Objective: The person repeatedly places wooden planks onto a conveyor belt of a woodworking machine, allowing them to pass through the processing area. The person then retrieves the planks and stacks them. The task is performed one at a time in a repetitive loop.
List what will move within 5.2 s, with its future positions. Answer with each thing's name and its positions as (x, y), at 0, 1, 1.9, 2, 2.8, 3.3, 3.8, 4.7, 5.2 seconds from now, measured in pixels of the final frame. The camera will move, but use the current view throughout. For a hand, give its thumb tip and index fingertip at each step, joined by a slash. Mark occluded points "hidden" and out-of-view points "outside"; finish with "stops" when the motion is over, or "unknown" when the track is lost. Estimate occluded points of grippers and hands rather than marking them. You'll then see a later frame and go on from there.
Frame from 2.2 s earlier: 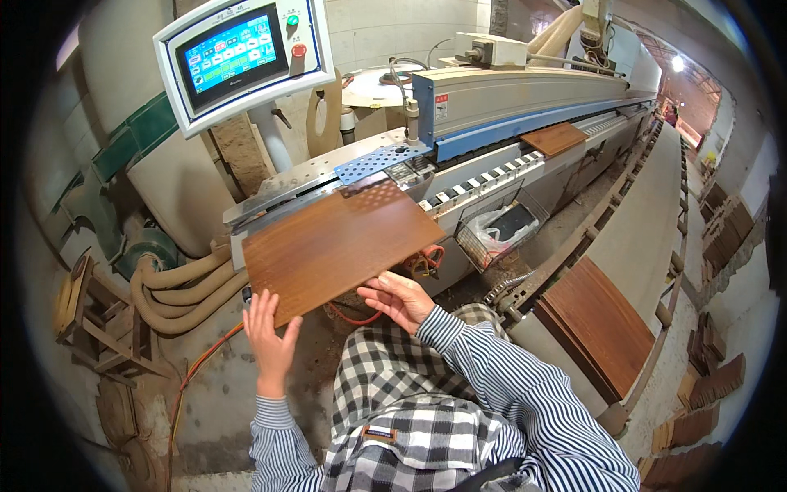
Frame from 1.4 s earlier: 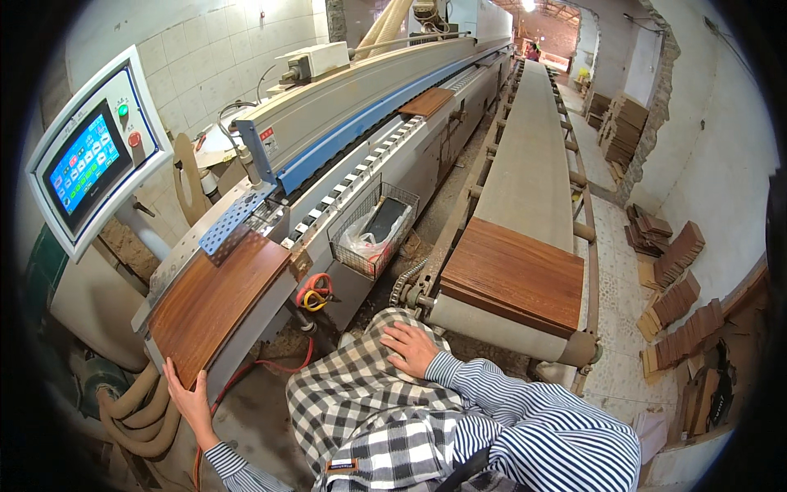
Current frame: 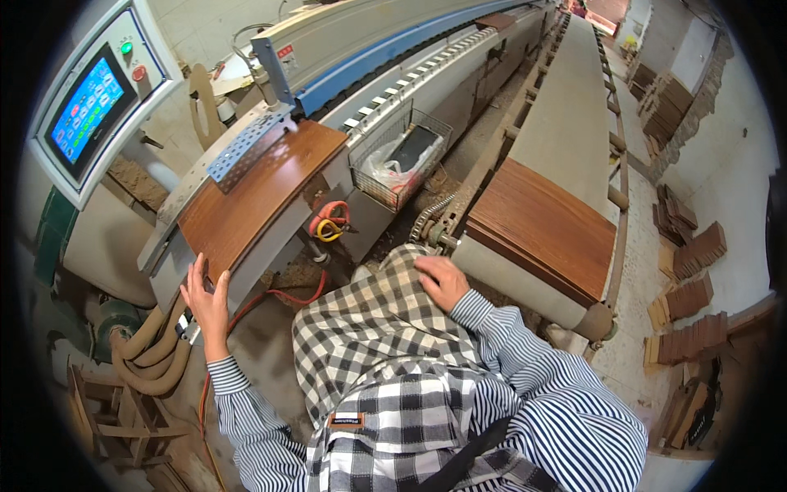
brown wood-grain plank: (261, 194) (342, 78) stops
brown wood-grain plank: (544, 225) (556, 232) (406, 227) (325, 243) (187, 249) (184, 247) (174, 253) (393, 42) (393, 42)
brown wood-grain plank: hidden hidden (522, 272) (522, 272) (522, 272) (522, 272) (522, 272) (522, 272) (526, 255)
left hand: (224, 275)/(200, 256) (238, 267)/(219, 244) (288, 316)/(257, 282) (306, 339)/(269, 303) (219, 299)/(191, 292) (214, 304)/(183, 294) (205, 318)/(181, 303) (245, 264)/(225, 244) (247, 265)/(228, 246)
right hand: (423, 278)/(419, 262) (540, 262)/(528, 266) (450, 267)/(444, 263) (399, 264)/(393, 260) (408, 307)/(400, 290) (416, 310)/(409, 298) (416, 311)/(409, 298) (453, 250)/(449, 230) (484, 260)/(478, 244)

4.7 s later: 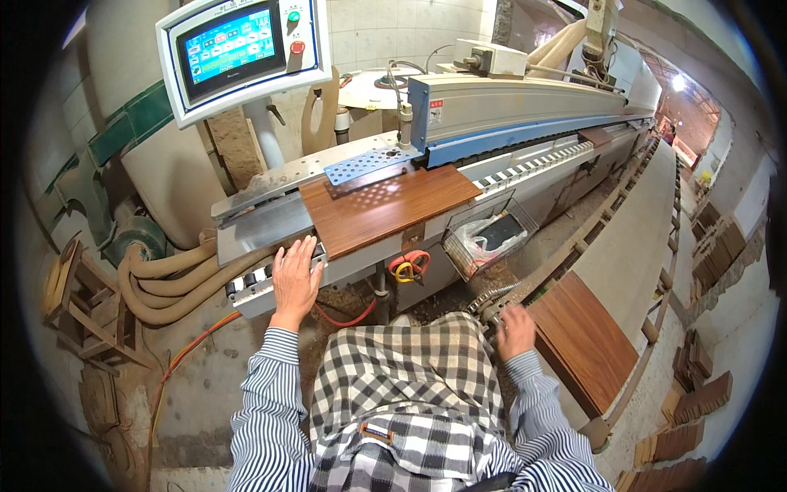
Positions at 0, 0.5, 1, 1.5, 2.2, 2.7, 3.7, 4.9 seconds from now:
brown wood-grain plank: (584, 337) (583, 338) (578, 343) (564, 351) (278, 305) (297, 238) (317, 239) (548, 150)
left hand: (321, 266)/(312, 240) (321, 267)/(312, 243) (322, 265)/(314, 243) (319, 272)/(312, 249) (313, 340)/(284, 309) (275, 279)/(252, 257) (263, 287)/(247, 263) (323, 266)/(316, 240)
right hand: (499, 330)/(502, 312) (520, 348)/(521, 332) (562, 362)/(552, 367) (565, 376)/(559, 375) (386, 279)/(378, 281) (428, 354)/(428, 340) (443, 367)/(441, 356) (527, 325)/(527, 306)

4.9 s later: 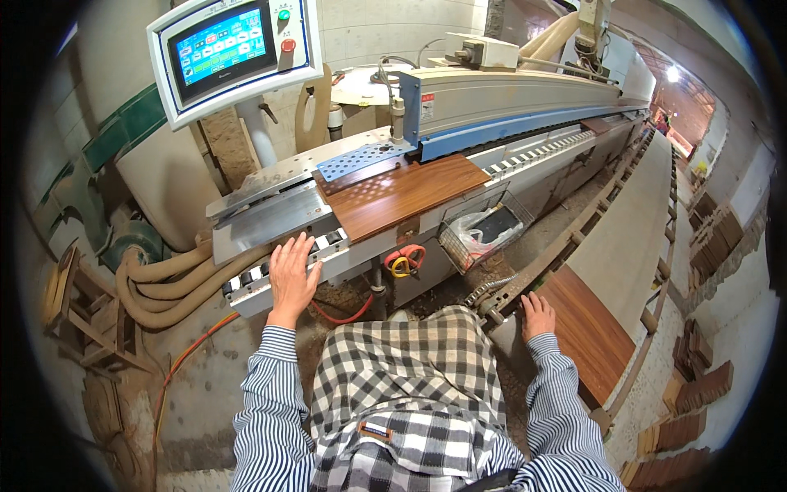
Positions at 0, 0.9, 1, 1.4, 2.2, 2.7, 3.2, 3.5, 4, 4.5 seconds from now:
brown wood-grain plank: (583, 328) (573, 334) (567, 339) (563, 338) (328, 260) (302, 228) (310, 227) (313, 227) (319, 227) (367, 207)
left hand: (318, 264)/(310, 237) (317, 265)/(310, 240) (317, 265)/(310, 240) (316, 268)/(310, 242) (300, 333)/(277, 307) (270, 282)/(247, 258) (270, 281)/(243, 257) unknown
right hand: (525, 318)/(524, 298) (558, 354)/(550, 359) (551, 357)/(542, 360) (564, 363)/(559, 364) (369, 281)/(360, 282) (437, 351)/(443, 326) (444, 357)/(450, 332) (445, 358)/(451, 331) (451, 351)/(466, 323) (455, 350)/(465, 327)

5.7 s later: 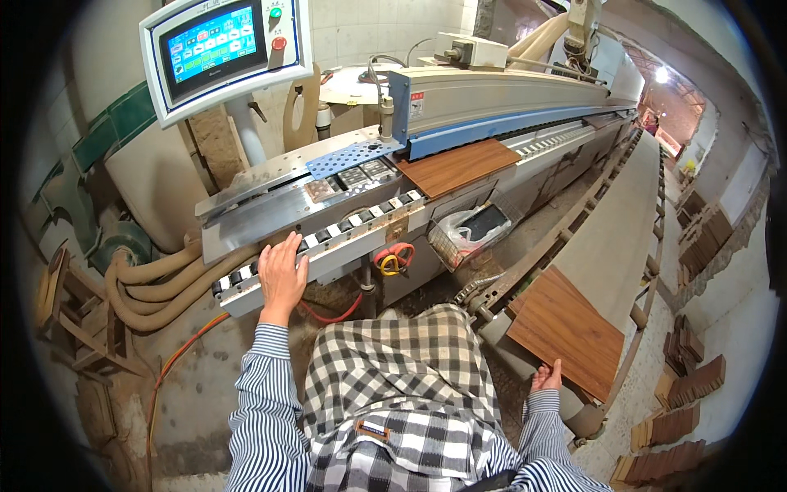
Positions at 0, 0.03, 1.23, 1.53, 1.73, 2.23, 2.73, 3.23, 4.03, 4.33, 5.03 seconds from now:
brown wood-grain plank: (566, 331) (565, 331) (346, 256) (295, 232) (294, 225) (301, 223) (307, 224) (349, 207) (582, 124) stops
left hand: (305, 259)/(298, 235) (305, 258)/(298, 235) (310, 342)/(290, 310) (264, 294)/(245, 273) (262, 278)/(237, 258) (259, 278)/(228, 255) (238, 290)/(222, 271) (285, 267)/(270, 243) (303, 262)/(296, 240) stops
right hand: (560, 359)/(547, 362) (557, 359)/(545, 362) (387, 279)/(379, 279) (384, 280)/(371, 277) (419, 340)/(424, 318) (435, 358)/(438, 335) unknown

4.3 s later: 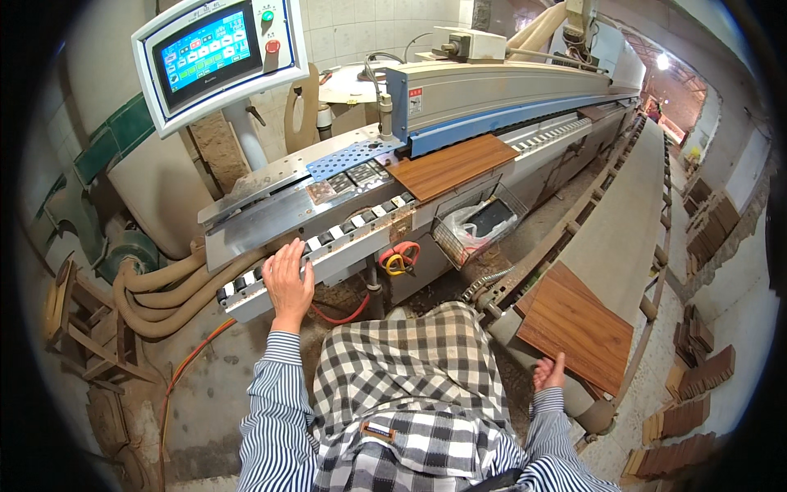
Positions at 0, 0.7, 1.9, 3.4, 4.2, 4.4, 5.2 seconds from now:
brown wood-grain plank: (574, 332) (564, 327) (278, 235) (335, 216) (583, 117) stops
brown wood-grain plank: hidden hidden (574, 326) (574, 326) (579, 328) (575, 329) (561, 338)
left hand: (308, 265)/(301, 243) (308, 271)/(301, 246) (267, 285)/(240, 263) (286, 271)/(268, 251) (310, 265)/(304, 240) stops
right hand: (559, 352)/(541, 359) (562, 358)/(561, 358) (443, 334)/(447, 323) (451, 353)/(457, 328) (520, 321)/(516, 306) (516, 342)/(515, 331) (571, 368)/(561, 371)

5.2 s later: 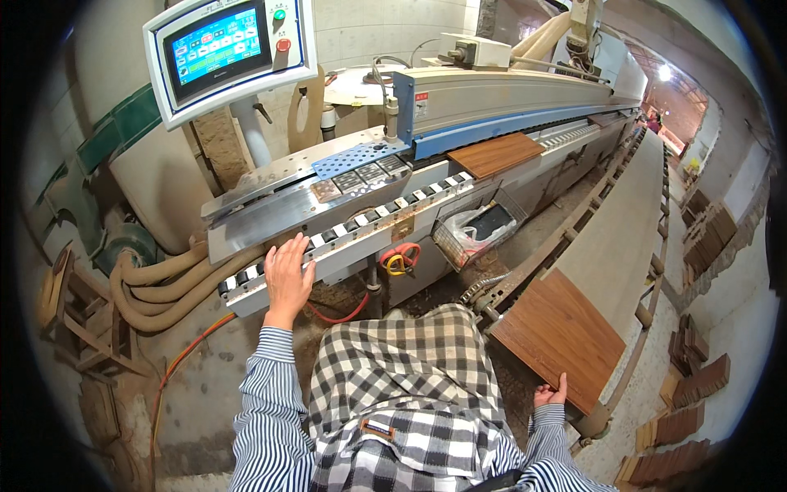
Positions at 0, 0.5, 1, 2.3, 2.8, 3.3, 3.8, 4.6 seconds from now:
brown wood-grain plank: (557, 342) (484, 287) (323, 249) (315, 224) (336, 216) (390, 195) stops
brown wood-grain plank: hidden (571, 330) (571, 330) (571, 330) (571, 330) (571, 330) (573, 332) (557, 342)
left hand: (312, 264)/(306, 238) (343, 317)/(328, 280) (287, 321)/(262, 296) (248, 287)/(231, 268) (271, 275)/(253, 254) (315, 261)/(305, 233) stops
right hand: (566, 372)/(556, 375) (518, 332)/(516, 325) (373, 271)/(364, 272) (446, 360)/(447, 341) (446, 360)/(446, 341) (500, 326)/(502, 306) (514, 348)/(513, 335) (563, 373)/(554, 376)

